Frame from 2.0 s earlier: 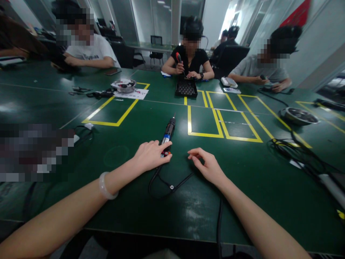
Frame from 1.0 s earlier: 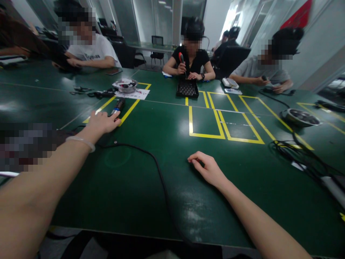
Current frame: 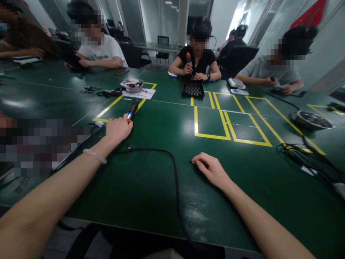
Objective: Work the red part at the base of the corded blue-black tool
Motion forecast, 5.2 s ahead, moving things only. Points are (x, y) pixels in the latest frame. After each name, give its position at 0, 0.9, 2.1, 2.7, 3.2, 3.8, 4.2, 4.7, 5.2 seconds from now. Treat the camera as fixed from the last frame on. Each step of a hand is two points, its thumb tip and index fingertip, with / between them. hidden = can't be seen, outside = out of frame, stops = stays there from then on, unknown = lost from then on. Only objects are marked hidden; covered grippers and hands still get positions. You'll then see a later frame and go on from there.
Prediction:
corded blue-black electric screwdriver: (130, 116) (179, 140) (184, 145) stops
left hand: (133, 123)/(126, 119) (185, 157)/(182, 143) (188, 170)/(190, 153) (187, 169)/(190, 152) (187, 169)/(189, 152) (187, 169)/(189, 152) (188, 169)/(191, 152) (193, 168)/(195, 156) (189, 164)/(188, 160)
right hand: (197, 162)/(193, 163) (192, 165)/(187, 150) (192, 161)/(195, 162) (193, 160)/(193, 161) (192, 164)/(191, 162) (192, 165)/(191, 162) (193, 165)/(192, 163) (196, 166)/(192, 162) (201, 160)/(196, 160)

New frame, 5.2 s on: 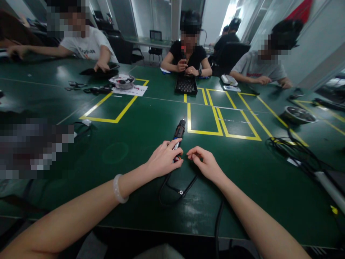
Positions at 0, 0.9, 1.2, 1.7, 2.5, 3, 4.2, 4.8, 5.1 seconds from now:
corded blue-black electric screwdriver: (177, 140) (129, 115) (117, 109) (117, 109) (149, 126) (170, 134) stops
right hand: (193, 156)/(188, 157) (193, 154)/(189, 156) (192, 154)/(189, 154) (188, 148)/(185, 145) (183, 144)/(180, 142) (175, 150)/(172, 146) (178, 142)/(179, 147) (178, 145)/(179, 145) (178, 147)/(179, 145)

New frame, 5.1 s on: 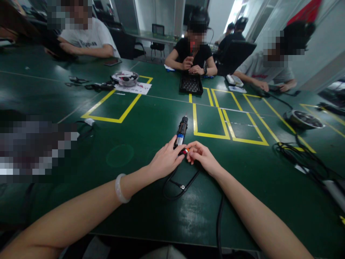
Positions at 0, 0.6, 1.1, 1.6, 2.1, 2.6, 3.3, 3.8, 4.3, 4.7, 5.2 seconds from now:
corded blue-black electric screwdriver: (180, 137) (180, 138) (180, 138) (180, 137) (178, 137) (159, 127) (116, 106) (117, 107) (143, 121) (175, 137) (180, 138)
left hand: (182, 156)/(185, 146) (182, 156)/(184, 142) (183, 156)/(185, 144) (186, 156)/(184, 149) (179, 154)/(180, 148) (159, 140)/(160, 134) (124, 111)/(119, 107) (125, 117)/(122, 109) (148, 135)/(148, 125) (179, 152)/(181, 141) (180, 157)/(180, 139)
right hand: (188, 152)/(188, 149) (186, 156)/(185, 151) (187, 158)/(185, 156) (198, 141)/(192, 147) (198, 141)/(193, 146) (198, 142)/(195, 146) (197, 144)/(194, 147) (195, 144)/(193, 147) (196, 144)/(193, 147) (190, 153)/(185, 152) (184, 158)/(180, 155)

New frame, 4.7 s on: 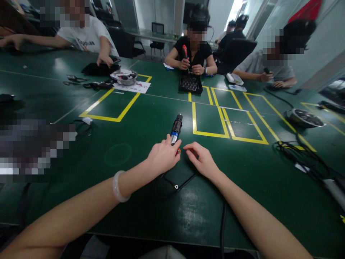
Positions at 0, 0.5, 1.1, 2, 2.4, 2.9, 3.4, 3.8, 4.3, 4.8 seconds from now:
left hand: (178, 151)/(179, 140) (178, 156)/(179, 138) (178, 155)/(181, 154) (175, 155)/(182, 145) (176, 155)/(182, 145) (175, 156)/(182, 144) (176, 156)/(182, 145) (177, 157)/(182, 145) (182, 161)/(184, 149) (182, 155)/(181, 149)
right hand: (188, 152)/(184, 151) (183, 157)/(178, 154) (184, 151)/(186, 156) (183, 155)/(184, 154) (182, 156)/(184, 155) (184, 159)/(184, 154) (184, 160)/(183, 156) (184, 160)/(183, 157) (185, 161)/(182, 156) (189, 158)/(183, 153)

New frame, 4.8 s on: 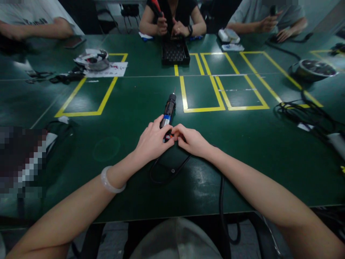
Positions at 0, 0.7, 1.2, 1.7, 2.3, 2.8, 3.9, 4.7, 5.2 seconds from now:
corded blue-black electric screwdriver: (167, 119) (104, 104) (87, 99) (117, 110) (163, 125) (168, 126) stops
left hand: (172, 138)/(171, 132) (114, 117)/(112, 112) (99, 111)/(96, 107) unknown
right hand: (180, 139)/(173, 136) (191, 123)/(187, 121) (188, 126)/(184, 126) (187, 126)/(183, 126) (173, 146)/(168, 142) (171, 142)/(176, 144) (179, 142)/(184, 146) (182, 148)/(181, 148) (180, 150)/(178, 146)

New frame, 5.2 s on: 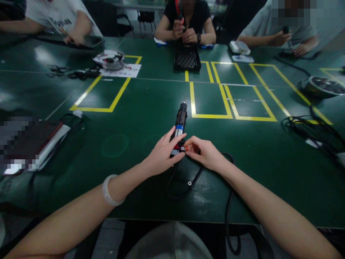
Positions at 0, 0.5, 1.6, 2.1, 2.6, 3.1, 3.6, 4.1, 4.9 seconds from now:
corded blue-black electric screwdriver: (179, 129) (178, 129) (113, 100) (102, 96) (113, 101) (159, 122) (183, 132) stops
left hand: (183, 153)/(185, 135) (188, 150)/(185, 142) (124, 109)/(118, 108) (118, 107)/(110, 105) (127, 120)/(123, 110) (165, 135)/(164, 134) (187, 148)/(188, 132) (188, 156)/(189, 138) (186, 160)/(188, 141)
right hand: (187, 153)/(186, 150) (190, 154)/(184, 146) (198, 140)/(194, 137) (197, 141)/(193, 141) (196, 141)/(192, 142) (199, 139)/(194, 139) (192, 150)/(185, 143) (189, 150)/(193, 151) (190, 156)/(191, 153)

